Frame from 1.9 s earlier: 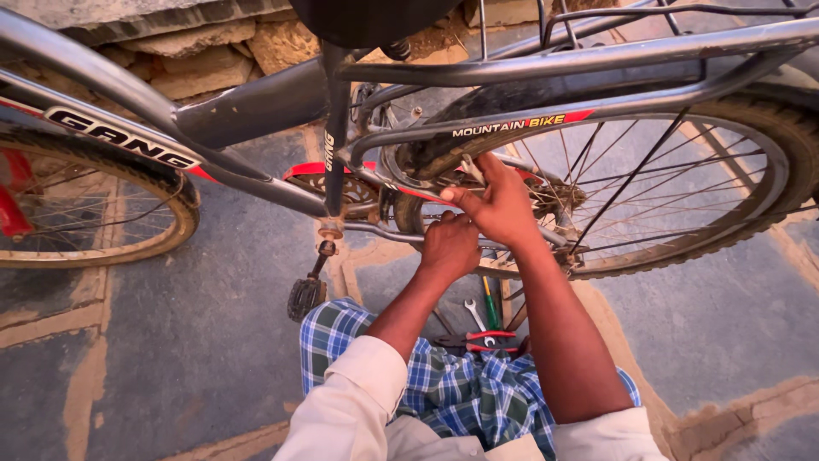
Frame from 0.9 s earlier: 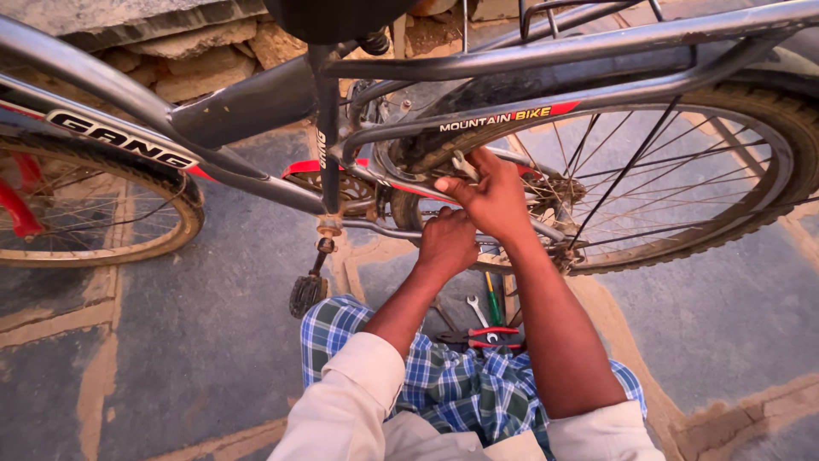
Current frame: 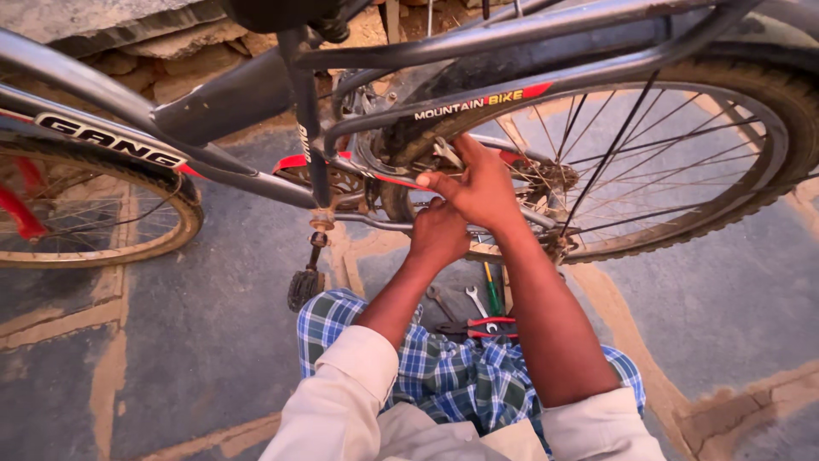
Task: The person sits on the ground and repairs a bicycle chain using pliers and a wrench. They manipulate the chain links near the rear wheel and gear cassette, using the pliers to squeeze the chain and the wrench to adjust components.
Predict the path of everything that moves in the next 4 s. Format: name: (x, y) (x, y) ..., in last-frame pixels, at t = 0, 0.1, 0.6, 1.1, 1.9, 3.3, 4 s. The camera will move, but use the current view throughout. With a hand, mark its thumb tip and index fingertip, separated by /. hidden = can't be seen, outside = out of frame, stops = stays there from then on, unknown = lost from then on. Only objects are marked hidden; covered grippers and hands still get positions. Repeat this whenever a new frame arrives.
right hand: (420, 181)/(439, 132) (420, 176)/(435, 133) (419, 183)/(434, 134) (416, 178)/(426, 140) (410, 190)/(428, 142) (419, 182)/(429, 145) (422, 183)/(434, 140)

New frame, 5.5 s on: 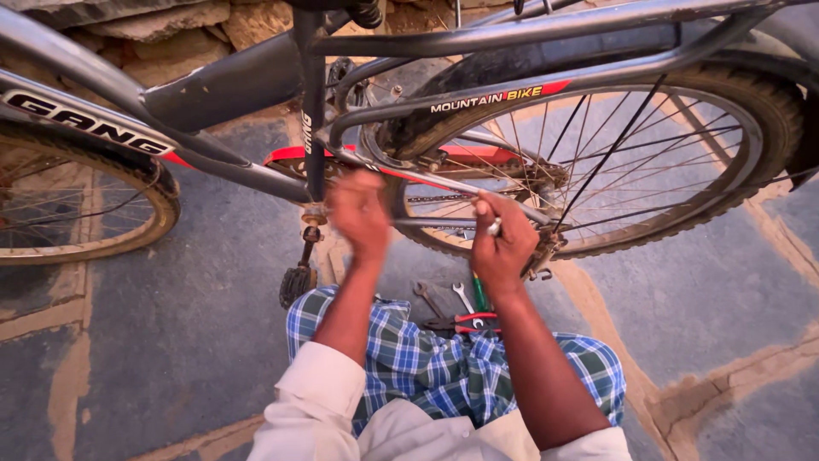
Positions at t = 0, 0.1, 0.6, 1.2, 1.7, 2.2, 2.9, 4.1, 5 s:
small silver wrench: (494, 227) (500, 218) (488, 204) (499, 191) (507, 190) (512, 193) (515, 253) (433, 270) (448, 325)
left hand: (371, 181)/(375, 185) (290, 155)/(305, 161) (307, 94)/(311, 85) (307, 93)/(313, 84) (302, 93)/(312, 91) (293, 96)/(290, 83) (292, 99)/(292, 89) (290, 105)/(296, 101) (305, 90)/(309, 86)
right hand: (481, 200)/(482, 193) (485, 193)/(487, 186) (480, 178)/(480, 167) (495, 166)/(501, 140) (501, 164)/(516, 139) (505, 166)/(516, 143) (514, 215)/(507, 195) (442, 261)/(440, 229) (456, 327)/(449, 309)

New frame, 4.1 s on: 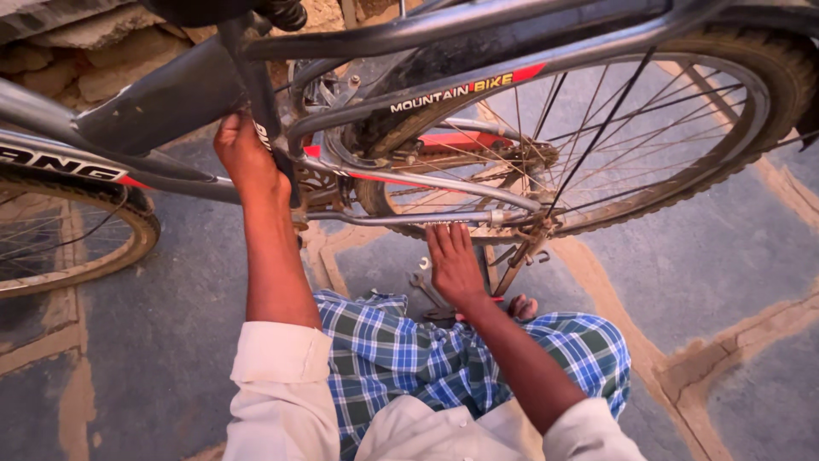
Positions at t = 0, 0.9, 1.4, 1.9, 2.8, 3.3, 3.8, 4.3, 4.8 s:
small silver wrench: (429, 265) (451, 316) (447, 315) (444, 318) (446, 316) (446, 312) (454, 320) (465, 282) (423, 189)
left hand: (253, 109)/(258, 103) (265, 92)/(269, 87) (277, 101)/(278, 95) (275, 99)/(271, 84) (255, 109)/(248, 86) (238, 131)/(259, 122) (449, 230)/(446, 188) (435, 218)/(437, 198) (442, 216)/(437, 204)
right hand: (437, 256)/(432, 222) (458, 317)/(449, 300) (454, 320)/(442, 307) (451, 325)/(438, 311) (450, 325)/(438, 309) (453, 321)/(440, 303) (454, 320)/(448, 306) (457, 270)/(456, 261) (398, 175)/(423, 145)

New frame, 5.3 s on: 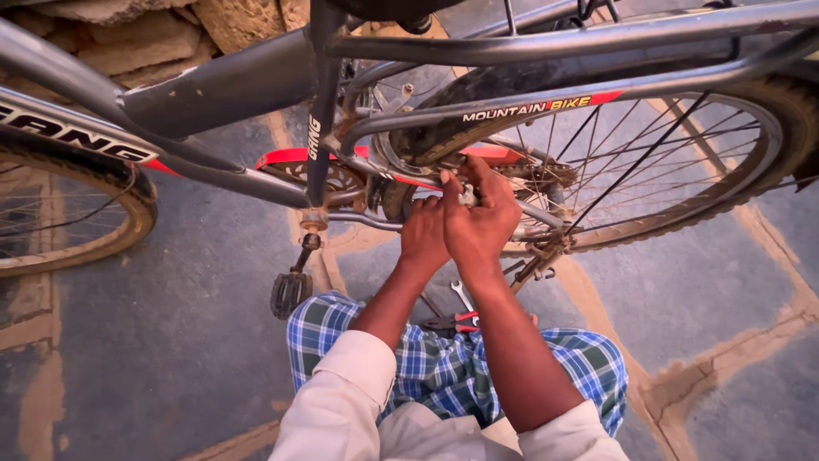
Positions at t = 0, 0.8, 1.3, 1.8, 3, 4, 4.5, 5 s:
small silver wrench: (466, 195) (475, 194) (471, 193) (482, 194) (479, 295) (460, 283) (456, 305) (455, 306)
left hand: (463, 221)/(455, 196) (461, 220)/(458, 209) (464, 223)/(459, 206) (460, 226)/(461, 210) (453, 226)/(463, 206) (385, 225)/(392, 216) (379, 217)/(383, 203) (370, 208)/(372, 195)
right hand: (447, 176)/(470, 156) (445, 184)/(467, 161) (442, 183)/(467, 163) (462, 190)/(474, 164) (468, 288)/(462, 290) (452, 283)/(453, 286) (449, 305)/(453, 307) (450, 309)/(455, 300)

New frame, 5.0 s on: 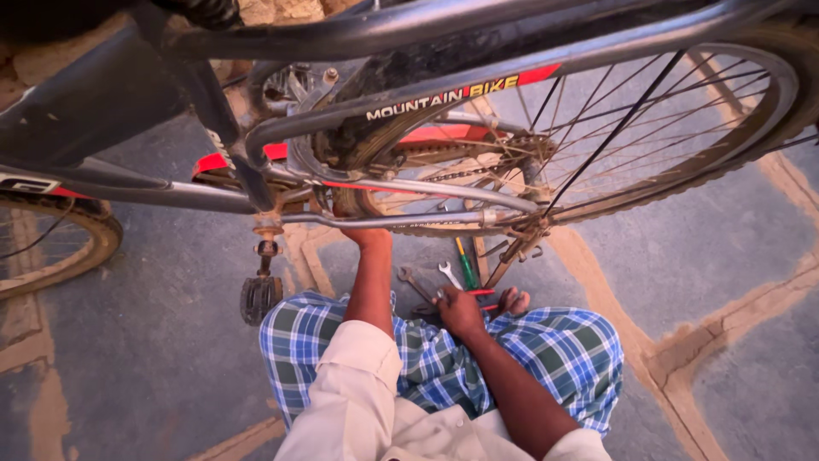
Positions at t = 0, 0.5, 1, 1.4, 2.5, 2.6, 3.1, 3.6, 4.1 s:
small silver wrench: (440, 297) (446, 278) stops
green and yellow screwdriver: (465, 264) (465, 264) (465, 264) (462, 264) (476, 299) (477, 294) (463, 283) (416, 150) (416, 142)
left hand: (340, 199)/(341, 184) (391, 252)/(385, 257) (430, 299)/(426, 290) (393, 200)/(389, 187) (377, 175)/(378, 165) (372, 175)/(381, 171) (397, 191)/(396, 169) (419, 202)/(417, 192) (417, 204)/(416, 198)
right hand: (436, 300)/(443, 289) (466, 278)/(467, 273) (450, 295)/(463, 275) (455, 290)/(466, 275) (469, 349)/(448, 325) (461, 335)/(448, 310) (425, 290)/(433, 273) (387, 175)/(421, 190) (390, 170)/(426, 190)

